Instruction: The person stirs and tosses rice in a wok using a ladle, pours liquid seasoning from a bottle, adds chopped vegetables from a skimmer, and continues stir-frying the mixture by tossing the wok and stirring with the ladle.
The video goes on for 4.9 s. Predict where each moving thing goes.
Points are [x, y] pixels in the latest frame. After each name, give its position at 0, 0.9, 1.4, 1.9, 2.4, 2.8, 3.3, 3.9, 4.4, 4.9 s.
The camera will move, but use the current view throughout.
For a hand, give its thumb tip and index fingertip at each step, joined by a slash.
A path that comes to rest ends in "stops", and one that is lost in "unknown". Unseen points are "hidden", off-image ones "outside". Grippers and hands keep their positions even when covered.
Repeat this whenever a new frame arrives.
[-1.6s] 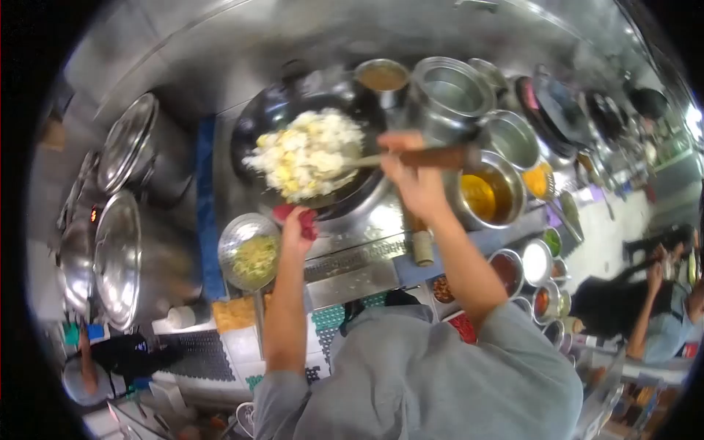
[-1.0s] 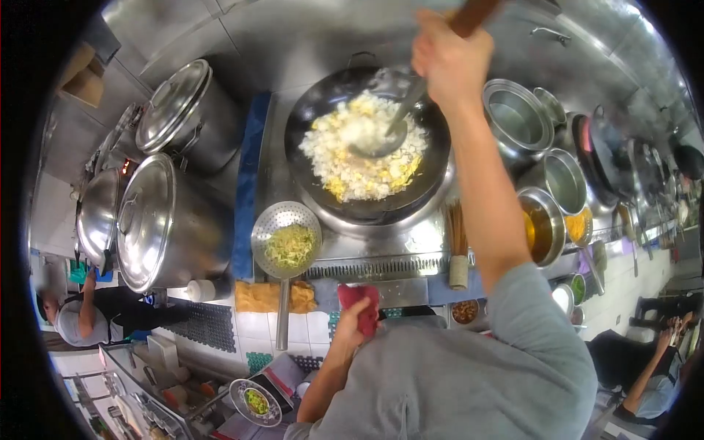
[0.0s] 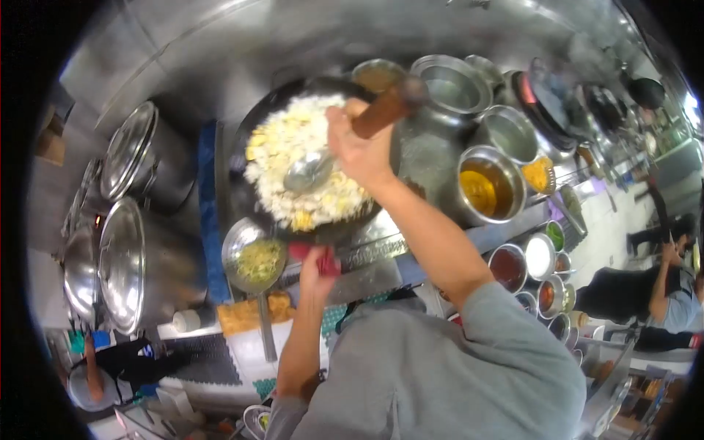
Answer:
black wok: [315, 161] [311, 191] [311, 179] [314, 168] [309, 176] [288, 148] [293, 150] [307, 139] [315, 162] [324, 200]
metal ladle with wooden handle: [343, 143] [375, 186] [377, 202] [358, 182] [372, 167] [318, 102] [307, 125] [306, 113] [342, 152] [377, 167]
red cloth: [319, 258] [319, 298] [301, 264] [314, 261] [315, 276] [297, 228] [323, 278] [302, 219] [317, 255] [324, 296]
left hand: [320, 249]/[321, 248] [317, 271]/[318, 272] [308, 250]/[310, 253] [316, 252]/[317, 251] [318, 253]/[319, 252] [298, 214]/[311, 223] [320, 276]/[335, 274] [305, 208]/[309, 208] [319, 247]/[320, 246] [320, 273]/[320, 271]
right hand: [329, 105]/[343, 126] [362, 145]/[385, 176] [380, 166]/[403, 196] [352, 163]/[370, 181] [375, 131]/[389, 159] outside/[405, 24] [308, 65]/[316, 71] [304, 56]/[311, 68] [329, 115]/[335, 124] [347, 130]/[367, 153]

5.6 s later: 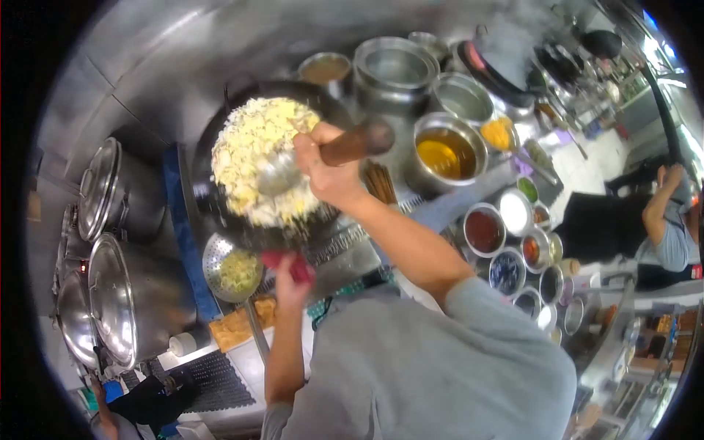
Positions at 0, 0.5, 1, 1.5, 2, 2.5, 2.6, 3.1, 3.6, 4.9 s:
black wok: [277, 167] [279, 178] [280, 160] [273, 152] [267, 142] stops
metal ladle with wooden handle: [313, 159] [340, 146] [329, 162] [322, 149] [306, 71] [281, 117] [279, 94] [289, 101] [326, 167] [326, 167]
red cloth: [290, 266] [293, 287] [268, 254] [283, 249] [271, 223] [317, 279] [317, 285] stops
left hand: [286, 255]/[287, 252] [288, 262]/[292, 260] [271, 240]/[276, 242] [285, 239]/[287, 239] [266, 210]/[276, 216] [330, 284]/[303, 273] [338, 305]/[319, 300] [373, 368]/[370, 368] [340, 352]/[339, 353] [361, 412]/[359, 408]
right hand: [292, 138]/[307, 157] [314, 101]/[332, 131] [311, 118]/[328, 139] [323, 117]/[338, 134] outside [266, 69]/[278, 77] [250, 60]/[262, 64] [273, 77]/[277, 84] [403, 284]/[403, 281] [363, 406]/[360, 399]

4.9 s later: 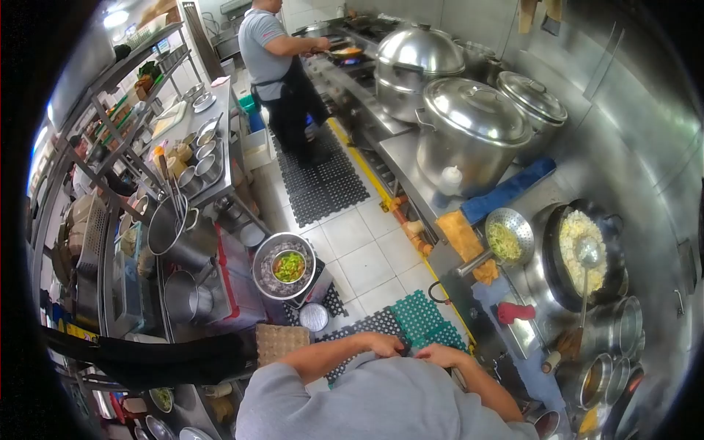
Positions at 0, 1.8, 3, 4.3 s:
right hand: [417, 364]/[415, 360] [474, 229]/[444, 220] [586, 405]/[609, 381] unknown

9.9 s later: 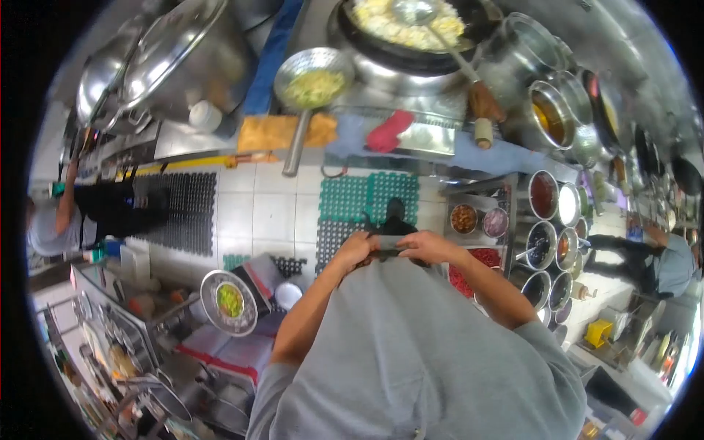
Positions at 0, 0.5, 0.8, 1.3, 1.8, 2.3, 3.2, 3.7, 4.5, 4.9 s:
black wok: [414, 24] [414, 24] [414, 24] [414, 24] [412, 13] [417, 12] [436, 23] [455, 8] outside outside
metal ladle with wooden handle: [453, 57] [453, 57] [455, 45] outside outside outside [511, 14] [527, 20] outside outside
red cloth: [388, 131] [388, 131] [396, 124] [412, 132] [395, 48] [391, 65] [392, 103] [393, 82] [401, 65] [389, 103]
left hand: [376, 237]/[376, 245] [357, 181]/[346, 166] [402, 135]/[390, 118] [421, 120]/[418, 126] [402, 38]/[405, 44] [399, 63]/[399, 64] [401, 81]/[401, 83] [404, 70]/[405, 71] [404, 51]/[410, 61] [403, 103]/[398, 98]
right hand: [408, 246]/[400, 239] [485, 177]/[498, 166] [476, 65]/[482, 48] outside outside outside outside outside outside outside

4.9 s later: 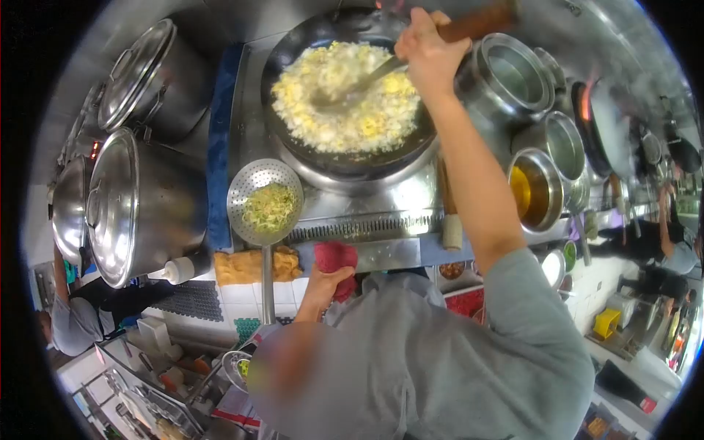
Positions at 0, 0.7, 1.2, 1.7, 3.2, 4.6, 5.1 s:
black wok: [350, 88] [351, 96] [371, 130] [377, 164] [373, 143] [346, 90] [362, 132]
metal ladle with wooden handle: [391, 64] [389, 62] [453, 120] [545, 226] [524, 192] [363, 50] [507, 155]
red cloth: [337, 266] [371, 185] [369, 242] [358, 269] [363, 256] [356, 182] [376, 214]
left hand: [350, 267]/[345, 255] [375, 194]/[366, 181] [376, 246]/[366, 233] [369, 261]/[358, 245] [369, 253]/[361, 234] [359, 193]/[352, 174] [375, 228]/[375, 205]
right hand: [436, 3]/[437, 27] outside/[410, 4] [447, 58]/[453, 110] [581, 152]/[556, 207] [564, 134]/[555, 170] outside/[381, 22] [559, 93]/[554, 126]

